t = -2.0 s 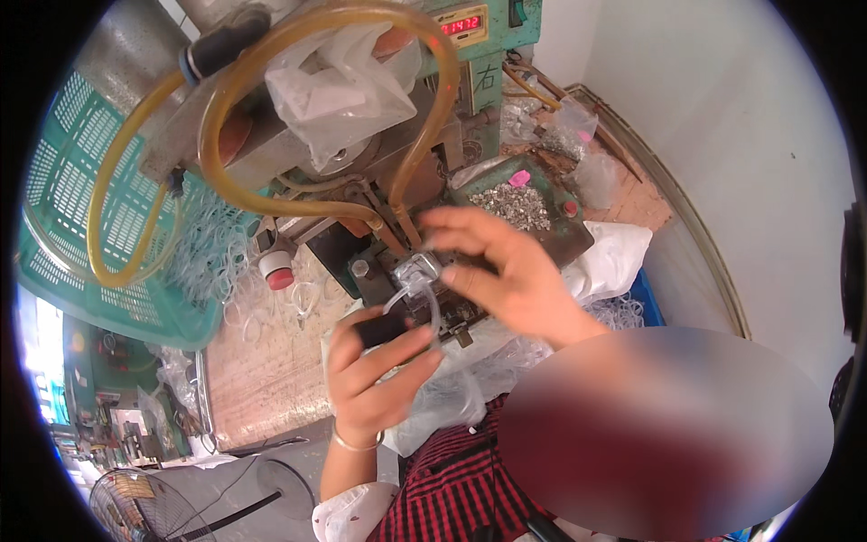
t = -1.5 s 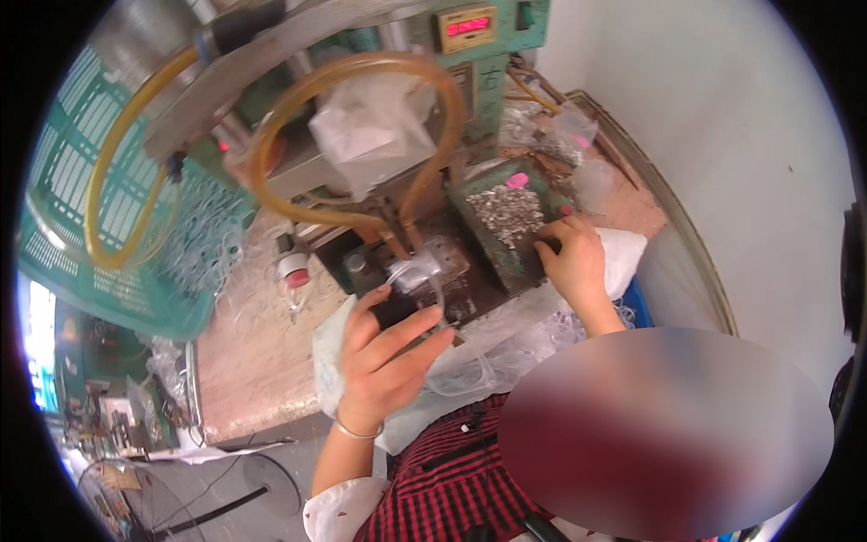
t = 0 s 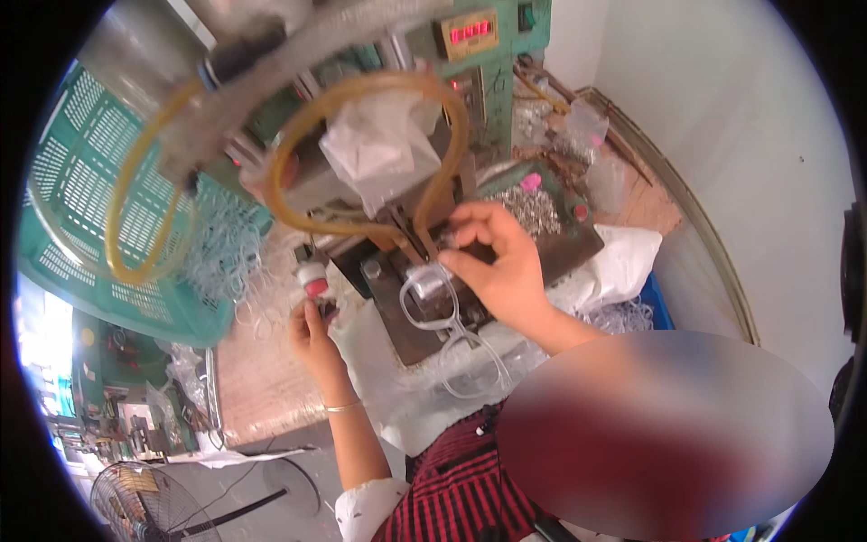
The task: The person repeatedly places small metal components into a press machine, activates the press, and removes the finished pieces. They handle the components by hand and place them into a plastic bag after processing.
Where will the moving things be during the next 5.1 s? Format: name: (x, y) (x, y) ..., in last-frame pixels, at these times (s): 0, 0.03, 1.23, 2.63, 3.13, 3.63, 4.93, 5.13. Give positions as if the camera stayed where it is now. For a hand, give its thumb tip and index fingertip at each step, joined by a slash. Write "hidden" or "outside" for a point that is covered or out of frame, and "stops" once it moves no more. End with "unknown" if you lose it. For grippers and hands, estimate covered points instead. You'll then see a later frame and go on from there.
clear plastic eyeglass frame: (298, 304) (295, 303) (453, 337) (455, 331) hidden hidden hidden hidden
clear plastic eyeglass frame: hidden hidden hidden (300, 313) (344, 340) (459, 335) stops
clear plastic eyeglass frame: hidden hidden hidden hidden hidden hidden (262, 299) (280, 314)
left hand: (303, 302)/(310, 297) (302, 305)/(309, 299) (455, 374)/(450, 359) (309, 317)/(316, 308) (346, 353)/(341, 335) (459, 340)/(466, 336) (282, 310)/(268, 296) (295, 310)/(295, 290)
right hand: (445, 259)/(450, 218) (445, 259)/(451, 217) (536, 251)/(539, 246) (441, 260)/(449, 208) (448, 286)/(440, 222) (556, 240)/(556, 226) (512, 263)/(510, 251) (447, 251)/(449, 220)

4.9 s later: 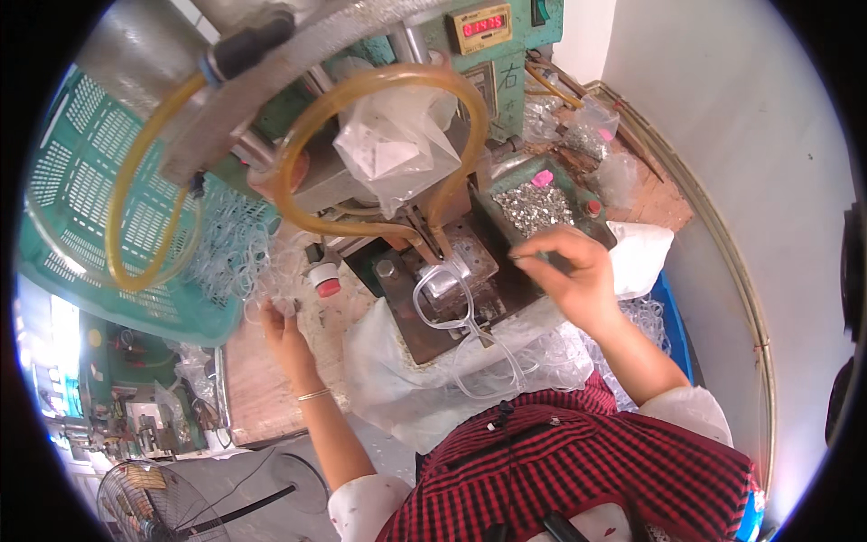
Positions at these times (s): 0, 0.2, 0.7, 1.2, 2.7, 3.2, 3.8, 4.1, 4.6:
clear plastic eyeglass frame: (271, 295) (290, 311) (293, 391) (475, 330) (477, 331) (477, 331) hidden hidden hidden
clear plastic eyeglass frame: hidden hidden hidden hidden (298, 285) (259, 333) (473, 330) (478, 316) (473, 322)
left hand: (292, 306)/(277, 292) (305, 307)/(305, 286) (315, 397)/(321, 371) (469, 345)/(478, 333) (296, 294)/(303, 289) (265, 352)/(269, 330) (467, 338)/(479, 334) (490, 366)/(484, 340) (271, 290)/(264, 273)
right hand: (526, 259)/(524, 247) (461, 247)/(463, 216) (450, 269)/(452, 217) (586, 224)/(589, 206) (475, 234)/(476, 204) (444, 258)/(448, 210) (564, 230)/(563, 216) (550, 244)/(555, 240) (547, 224)/(549, 218)

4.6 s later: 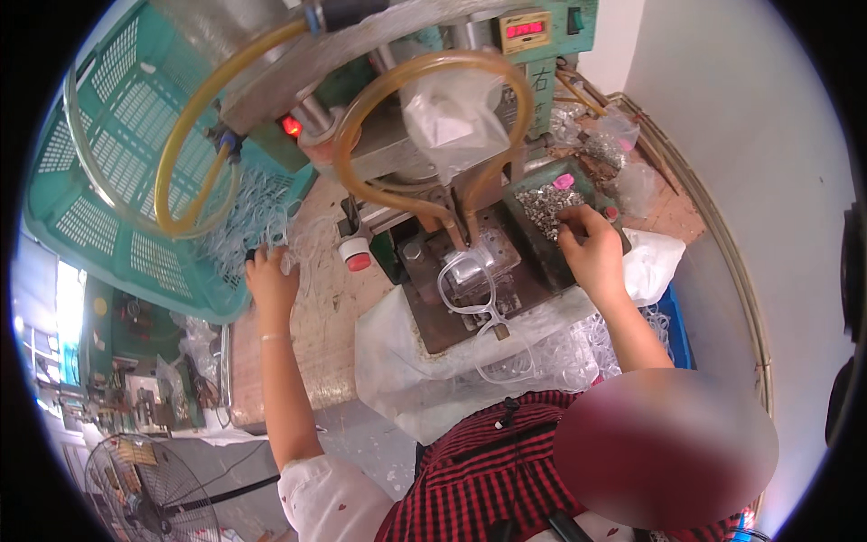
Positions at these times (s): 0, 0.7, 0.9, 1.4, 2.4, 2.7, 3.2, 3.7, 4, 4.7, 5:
clear plastic eyeglass frame: hidden (293, 257) (291, 262) (299, 287) (482, 321) (486, 317) (495, 313) (495, 313) (495, 313) hidden hidden
clear plastic eyeglass frame: hidden hidden hidden hidden hidden hidden hidden hidden (280, 253) (424, 427) (314, 267)
clear plastic eyeglass frame: hidden hidden hidden hidden hidden hidden hidden hidden hidden (411, 350) (381, 272)
left hand: (290, 269)/(284, 252) (328, 276)/(325, 259) (331, 276)/(328, 263) (300, 299)/(314, 280) (489, 297)/(512, 304) (493, 294)/(521, 303) (270, 310)/(265, 299) (321, 275)/(324, 264) (283, 260)/(293, 257) (406, 411)/(411, 413) (324, 309)/(320, 286)
right hand: (568, 227)/(570, 221) (577, 240)/(577, 235) (561, 238)/(559, 228) (466, 246)/(473, 204) (605, 218)/(594, 204) (578, 248)/(580, 242) (576, 235)/(576, 224) (632, 263)/(633, 255) (552, 252)/(552, 239) (467, 253)/(476, 206) (468, 250)/(478, 202)

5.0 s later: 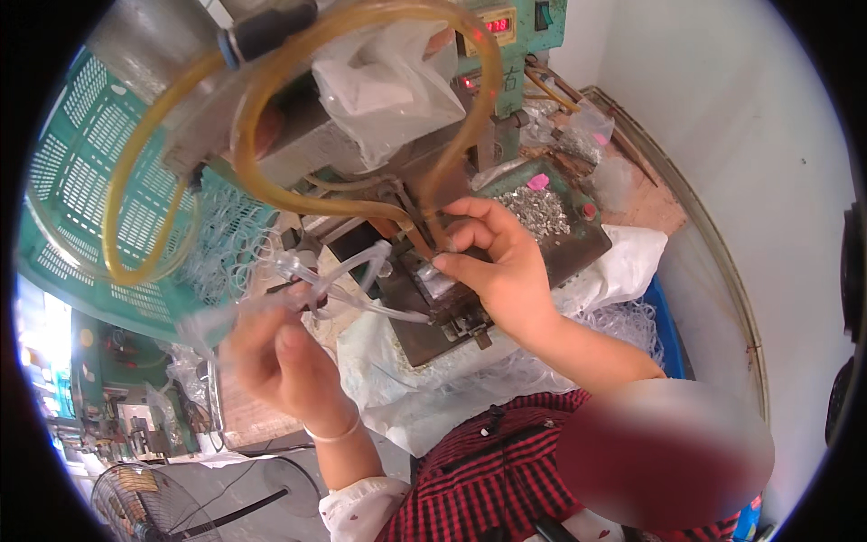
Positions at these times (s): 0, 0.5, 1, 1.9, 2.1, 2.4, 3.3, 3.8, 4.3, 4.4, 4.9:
clear plastic eyeglass frame: (278, 298) (419, 367) (275, 307) (475, 333) (472, 330) (472, 330) (472, 330) hidden hidden hidden hidden
clear plastic eyeglass frame: (349, 295) (397, 310) (371, 292) (440, 292) (444, 300) (444, 300) (440, 302) (462, 384) (475, 337) (476, 333) (471, 324)
left hand: (294, 338)/(289, 315) (404, 373)/(403, 382) (292, 339)/(282, 315) (457, 348)/(470, 342) (411, 367)/(402, 355) (447, 338)/(408, 301) (456, 325)/(413, 287) (462, 375)/(451, 380) (460, 346)/(468, 347) (459, 349)/(469, 347) (414, 362)/(402, 351)
right hand: (440, 262)/(448, 212) (442, 274)/(441, 220) (459, 262)/(451, 207) (568, 244)/(571, 237) (562, 244)/(567, 237) (548, 221)/(548, 211) (459, 252)/(464, 207) (448, 264)/(446, 214) (570, 224)/(564, 211) (572, 227)/(568, 214) (563, 244)/(565, 241)

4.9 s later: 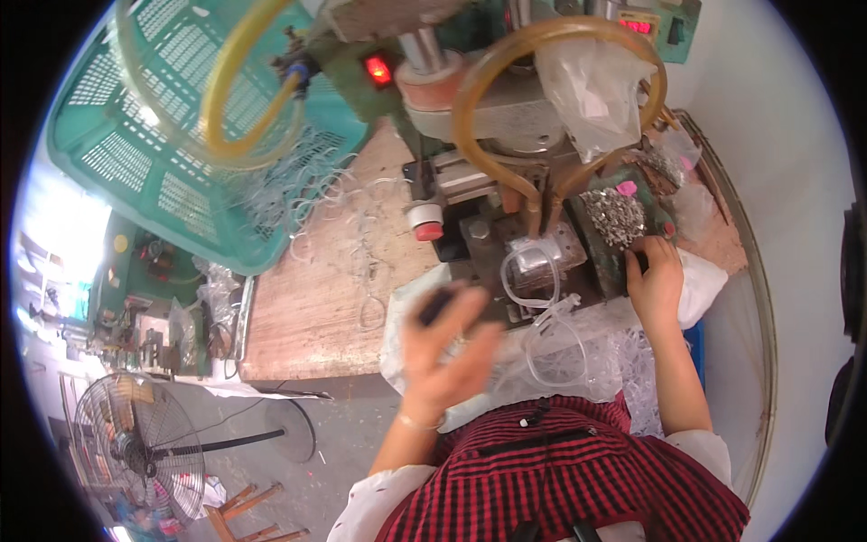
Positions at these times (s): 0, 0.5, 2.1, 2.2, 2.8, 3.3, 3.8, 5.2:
clear plastic eyeglass frame: (370, 291) (365, 274) (545, 315) (545, 316) (545, 315) (545, 315) (545, 315) hidden
clear plastic eyeglass frame: hidden hidden hidden hidden hidden (353, 260) (360, 262) (550, 315)
left hand: (474, 336)/(469, 322) (376, 295)/(369, 284) (540, 325)/(555, 321) (541, 326)/(552, 319) (291, 288)/(267, 276) (343, 275)/(342, 256) (355, 260)/(368, 248) (478, 358)/(468, 337)
right hand: (634, 253)/(637, 249) (631, 240)/(629, 233) (655, 226)/(663, 200) (644, 246)/(645, 230) (635, 239)/(636, 230) (677, 273)/(679, 267) (542, 235)/(551, 207) (637, 252)/(640, 247)

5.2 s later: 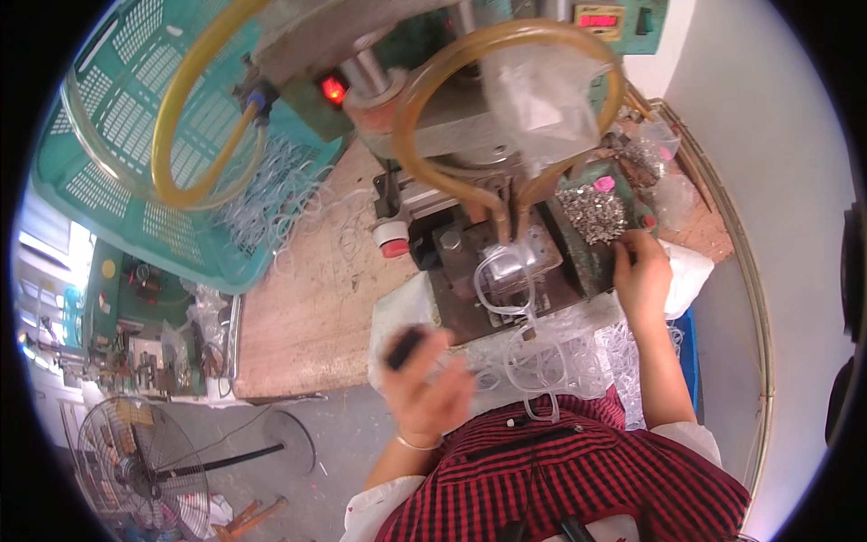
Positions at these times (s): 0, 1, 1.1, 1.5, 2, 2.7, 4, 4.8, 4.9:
clear plastic eyeglass frame: hidden (340, 248) (345, 251) (339, 281) (520, 315) (525, 316) (525, 316) hidden hidden
clear plastic eyeglass frame: hidden hidden hidden hidden hidden (331, 215) (398, 353) (519, 314) (513, 317)
left hand: (458, 365)/(446, 345) (358, 260)/(361, 260) (363, 262)/(368, 261) (328, 308)/(330, 271) (521, 327)/(534, 320) (362, 228)/(344, 212) (401, 345)/(400, 317) (566, 374)/(532, 363) (561, 378)/(529, 369)
right hand: (618, 247)/(621, 242) (562, 249)/(564, 226) (528, 238)/(538, 198) (512, 239)/(521, 192) (633, 210)/(642, 183) (619, 235)/(618, 229) (510, 242)/(521, 194) (603, 250)/(604, 242) (596, 246)/(600, 240)

